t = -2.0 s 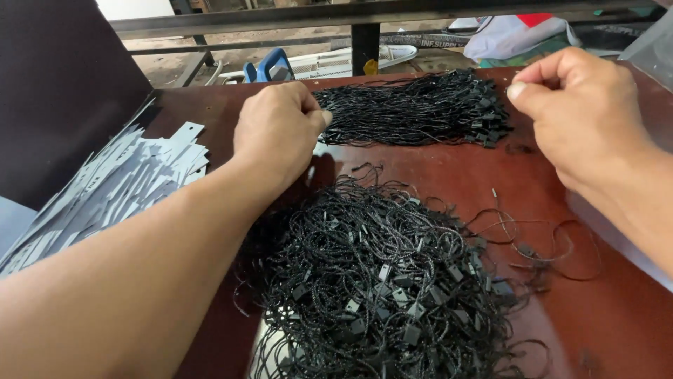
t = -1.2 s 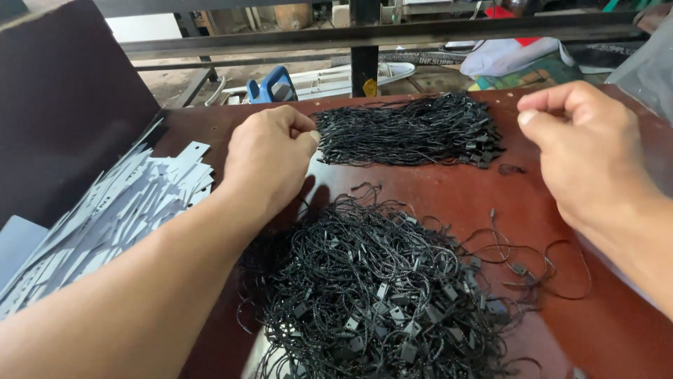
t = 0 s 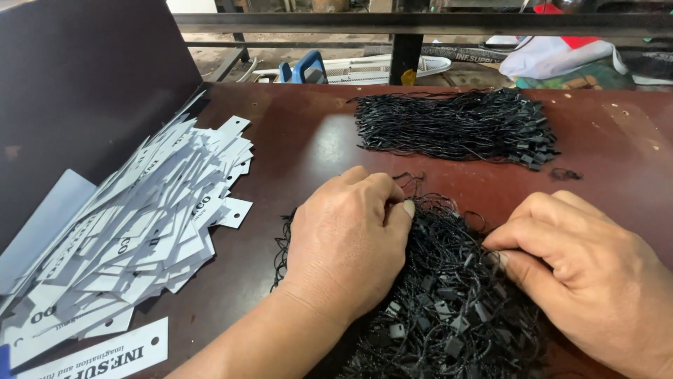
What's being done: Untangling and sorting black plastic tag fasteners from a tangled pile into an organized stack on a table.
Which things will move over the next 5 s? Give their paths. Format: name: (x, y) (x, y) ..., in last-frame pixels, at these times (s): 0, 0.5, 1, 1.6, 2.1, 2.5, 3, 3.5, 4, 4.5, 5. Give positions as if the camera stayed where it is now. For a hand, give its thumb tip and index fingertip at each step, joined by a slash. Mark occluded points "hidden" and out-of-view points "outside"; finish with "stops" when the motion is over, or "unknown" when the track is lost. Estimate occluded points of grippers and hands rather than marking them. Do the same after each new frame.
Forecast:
black string tag fastener: hidden hidden hidden (504, 237) (516, 239) (518, 228) (553, 161) (523, 166) (481, 185) (454, 185) (461, 132)
left hand: (403, 202)/(396, 213) (402, 203)/(396, 216) (399, 202)/(391, 218) (398, 203)/(391, 220) (400, 203)/(393, 216) (414, 193)/(408, 192) (526, 190)/(518, 207) (551, 189)/(509, 150) (447, 179)/(433, 192) (365, 182)/(353, 202) (353, 135)/(363, 142)
right hand: (502, 251)/(492, 250) (513, 239)/(514, 250) (512, 240)/(507, 227) (523, 239)/(508, 227) (546, 220)/(545, 207) (544, 210)/(532, 203) (581, 124)/(584, 114) (549, 138)/(544, 128) (528, 191)/(522, 193) (555, 181)/(549, 183) (569, 133)/(563, 137)

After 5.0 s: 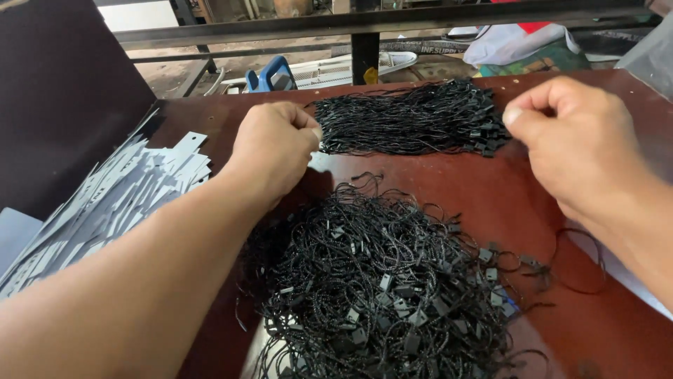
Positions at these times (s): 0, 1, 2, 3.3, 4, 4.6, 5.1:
left hand: (307, 138)/(317, 144) (296, 133)/(312, 124) (351, 197)/(355, 204) stops
right hand: (514, 116)/(509, 121) (509, 137)/(496, 122) (463, 238)/(455, 235) (474, 212)/(464, 203) (467, 224)/(461, 217) (474, 208)/(459, 201) (474, 207)/(471, 201)

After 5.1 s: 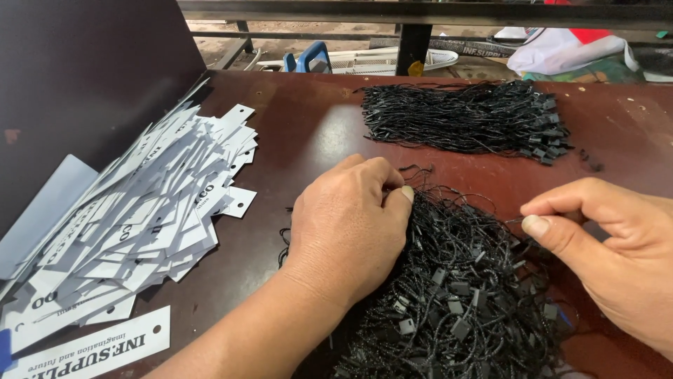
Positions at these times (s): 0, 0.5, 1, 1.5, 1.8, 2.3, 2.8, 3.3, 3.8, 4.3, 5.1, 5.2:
black string tag fastener: hidden hidden hidden (518, 235) (519, 226) (519, 221) (534, 205) (544, 195) (544, 173) (504, 176) (513, 188) (507, 186)
left hand: (400, 187)/(401, 200) (400, 189)/(399, 202) (400, 189)/(399, 201) (400, 190)/(400, 203) (399, 190)/(399, 201) (402, 189)/(402, 200) (402, 189)/(404, 200) (435, 167)/(419, 163) (579, 188)/(561, 170) (445, 179)/(455, 199) (475, 187)/(465, 212) (464, 180)/(450, 216)
right hand: (528, 216)/(526, 210) (535, 212)/(524, 200) (529, 240)/(519, 227) (527, 240)/(541, 243) (541, 228)/(554, 236) (542, 227)/(526, 213) (566, 188)/(545, 172) (558, 181)/(550, 179) (556, 161)/(551, 152) (550, 177)/(544, 161) (560, 191)/(551, 190) (569, 184)/(557, 188)

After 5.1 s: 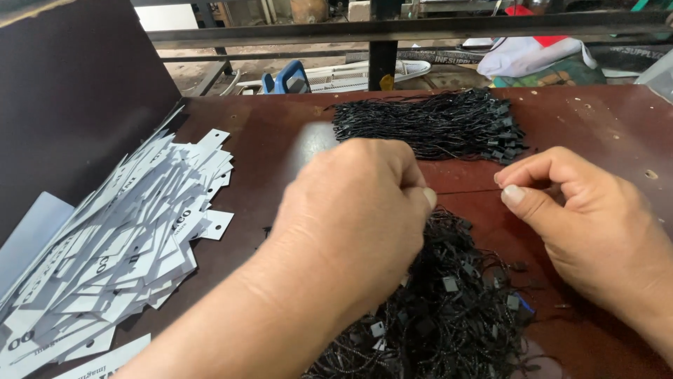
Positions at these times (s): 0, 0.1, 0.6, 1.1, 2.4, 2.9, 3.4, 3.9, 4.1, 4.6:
black string tag fastener: (465, 192) (459, 191) (421, 172) (430, 123) hidden hidden hidden hidden hidden hidden
black string tag fastener: hidden hidden hidden hidden hidden hidden hidden (474, 244) (474, 240) (503, 191)
left hand: (424, 195)/(418, 219) (413, 190)/(405, 223) (320, 169)/(313, 189) (336, 126)/(340, 136) (367, 144)/(368, 152) (403, 213)/(401, 221) (404, 213)/(401, 224) (403, 212)/(398, 226) (404, 213)/(400, 225) (489, 219)/(490, 213)
right hand: (510, 191)/(504, 190) (518, 184)/(510, 188) (531, 175)/(528, 171) (529, 117)/(527, 122) (502, 185)/(490, 179) (481, 255)/(476, 241) (483, 255)/(493, 250) (491, 254)/(498, 258) (489, 244)/(505, 252) (504, 168)/(490, 144)

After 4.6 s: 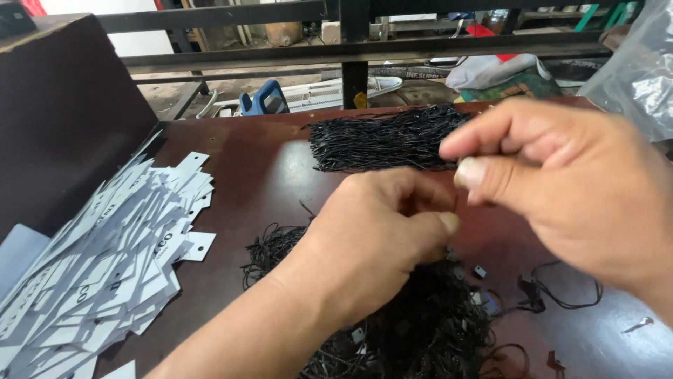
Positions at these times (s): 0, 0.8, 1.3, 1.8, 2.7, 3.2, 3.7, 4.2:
black string tag fastener: (456, 195) (409, 181) (425, 180) (406, 193) (400, 141) (394, 105) (394, 117) hidden
left hand: (444, 220)/(447, 215) (406, 177)/(411, 199) (391, 199)/(383, 224) (319, 202)/(306, 226) (309, 152)/(307, 159) (316, 111)/(318, 121) (311, 124)/(317, 128) (353, 209)/(355, 216)
right hand: (457, 174)/(444, 154) (467, 166)/(436, 138) (504, 145)/(467, 156) (495, 187)/(471, 177) (495, 136)/(492, 138) (470, 95)/(469, 98) (472, 109)/(466, 104) (437, 237)/(437, 241)

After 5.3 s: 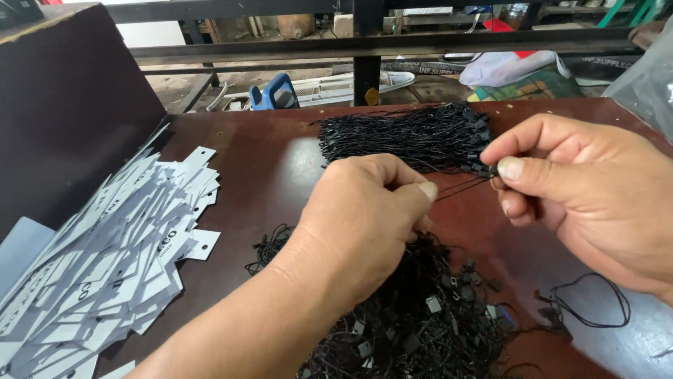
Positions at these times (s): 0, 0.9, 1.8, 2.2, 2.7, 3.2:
black string tag fastener: (463, 187) (477, 204) (460, 173) (457, 191) (448, 183) (423, 146)
left hand: (428, 190)/(428, 215) (448, 228)/(429, 250) (397, 177)/(375, 195) (373, 215)/(349, 235) (350, 196)/(329, 215) (321, 143)/(314, 158)
right hand: (503, 166)/(490, 162) (507, 181)/(494, 171) (528, 178)/(521, 178) (550, 172)/(548, 172) (553, 173)/(551, 173) (531, 150)/(527, 151)

